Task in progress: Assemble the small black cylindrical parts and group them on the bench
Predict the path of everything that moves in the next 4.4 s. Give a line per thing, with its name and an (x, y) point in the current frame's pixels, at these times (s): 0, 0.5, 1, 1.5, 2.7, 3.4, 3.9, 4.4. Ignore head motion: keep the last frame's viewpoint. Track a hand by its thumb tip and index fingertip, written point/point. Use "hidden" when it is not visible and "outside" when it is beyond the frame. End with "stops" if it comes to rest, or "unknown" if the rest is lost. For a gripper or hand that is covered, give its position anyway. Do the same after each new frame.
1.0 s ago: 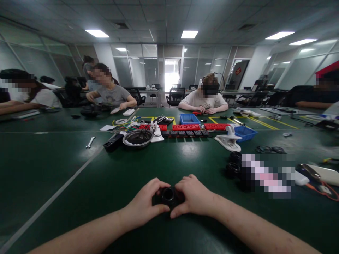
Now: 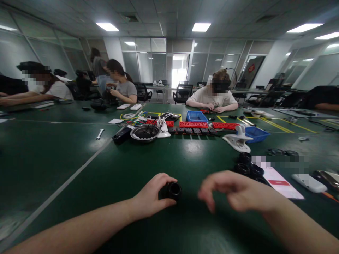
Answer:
left hand: (174, 202)/(178, 183) (175, 204)/(177, 186) (172, 204)/(181, 183) (175, 207)/(177, 187) (177, 212)/(180, 185) (176, 202)/(179, 184) (177, 209)/(177, 189) (178, 209)/(178, 184)

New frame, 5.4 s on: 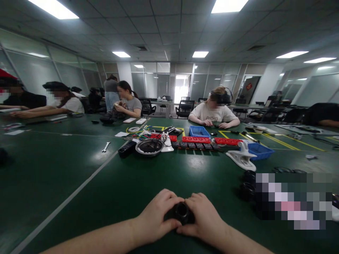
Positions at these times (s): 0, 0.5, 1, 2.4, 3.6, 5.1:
left hand: (181, 224)/(187, 202) (181, 222)/(185, 201) (180, 222)/(184, 203) (180, 223)/(183, 200) (178, 212)/(182, 198) (180, 220)/(185, 202)
right hand: (180, 235)/(185, 214) (184, 232)/(184, 213) (186, 232)/(180, 211) (186, 234)/(181, 204) (180, 225)/(184, 206) (186, 228)/(188, 213)

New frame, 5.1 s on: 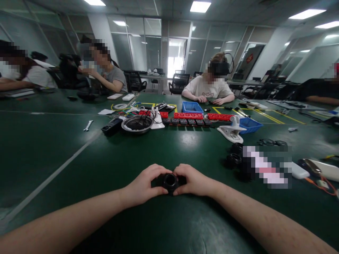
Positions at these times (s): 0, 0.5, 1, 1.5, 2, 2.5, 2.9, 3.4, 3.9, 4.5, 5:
left hand: (167, 190)/(172, 175) (167, 191)/(168, 163) (169, 190)/(169, 174) (170, 190)/(172, 169) (166, 190)/(169, 171) (166, 195)/(172, 175) (170, 198)/(176, 179) (169, 194)/(174, 177) (170, 199)/(174, 180) (171, 197)/(174, 178) (170, 194)/(173, 176)
right hand: (173, 196)/(176, 184) (172, 196)/(168, 173) (170, 198)/(172, 181) (170, 196)/(163, 175) (162, 196)/(165, 175) (177, 196)/(170, 186) (176, 198)/(175, 185) (175, 201)/(173, 180) (171, 201)/(178, 186) (172, 200)/(175, 184) (174, 196)/(172, 183)

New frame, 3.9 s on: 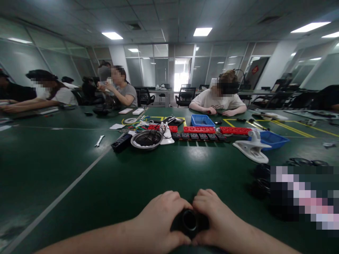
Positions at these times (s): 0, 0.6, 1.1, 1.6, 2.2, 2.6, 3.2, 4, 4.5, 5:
small black cylindrical part: (190, 222) (190, 219) (188, 216) (187, 213) (189, 214) (188, 212) (189, 214) (189, 219) (187, 214) (187, 215)
left hand: (188, 246)/(192, 216) (190, 243)/(191, 213) (188, 237)/(190, 210) (189, 234)/(186, 208) (191, 239)/(196, 207) (190, 234)/(192, 207) (192, 240)/(189, 210) (190, 242)/(192, 213) (187, 234)/(185, 211) (188, 232)/(189, 213)
right hand: (189, 247)/(195, 223) (190, 245)/(192, 219) (193, 240)/(188, 217) (182, 239)/(190, 214) (196, 238)/(190, 217) (182, 238)/(188, 212) (182, 242)/(188, 214) (188, 252)/(184, 213) (185, 234)/(189, 216) (195, 241)/(183, 207)

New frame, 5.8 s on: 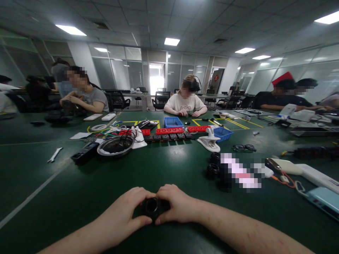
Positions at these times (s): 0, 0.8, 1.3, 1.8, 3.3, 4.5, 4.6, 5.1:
small black cylindrical part: (152, 207) (153, 207) (154, 206) (153, 207) (154, 205) (155, 204) (155, 201) (155, 200)
left hand: (150, 220)/(158, 203) (151, 221)/(157, 204) (150, 219)/(159, 201) (151, 218)/(154, 203) (150, 220)/(157, 196) (152, 218)/(156, 200) (153, 215)/(156, 198) (156, 215)/(158, 194)
right hand: (155, 228)/(158, 207) (153, 228)/(158, 207) (156, 226)/(154, 205) (149, 233)/(158, 205) (154, 232)/(153, 203) (151, 228)/(161, 205) (148, 224)/(160, 202) (160, 213)/(156, 206)

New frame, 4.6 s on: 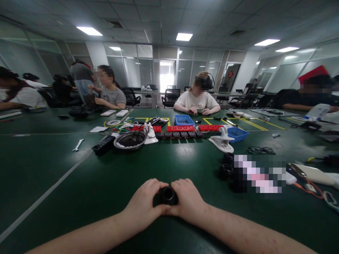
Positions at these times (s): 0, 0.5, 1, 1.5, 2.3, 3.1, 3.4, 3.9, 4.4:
left hand: (165, 207)/(168, 192) (169, 208)/(171, 189) (169, 203)/(166, 185) (167, 201)/(170, 184) (169, 199)/(168, 183) (169, 202)/(167, 185) (168, 201)/(168, 186) (169, 201)/(166, 186) (169, 207)/(169, 189)
right hand: (161, 215)/(172, 196) (173, 206)/(169, 199) (164, 207)/(170, 189) (169, 206)/(169, 194) (169, 202)/(168, 193) (167, 202)/(173, 194) (167, 206)/(166, 190) (165, 202)/(173, 192) (171, 208)/(171, 198)

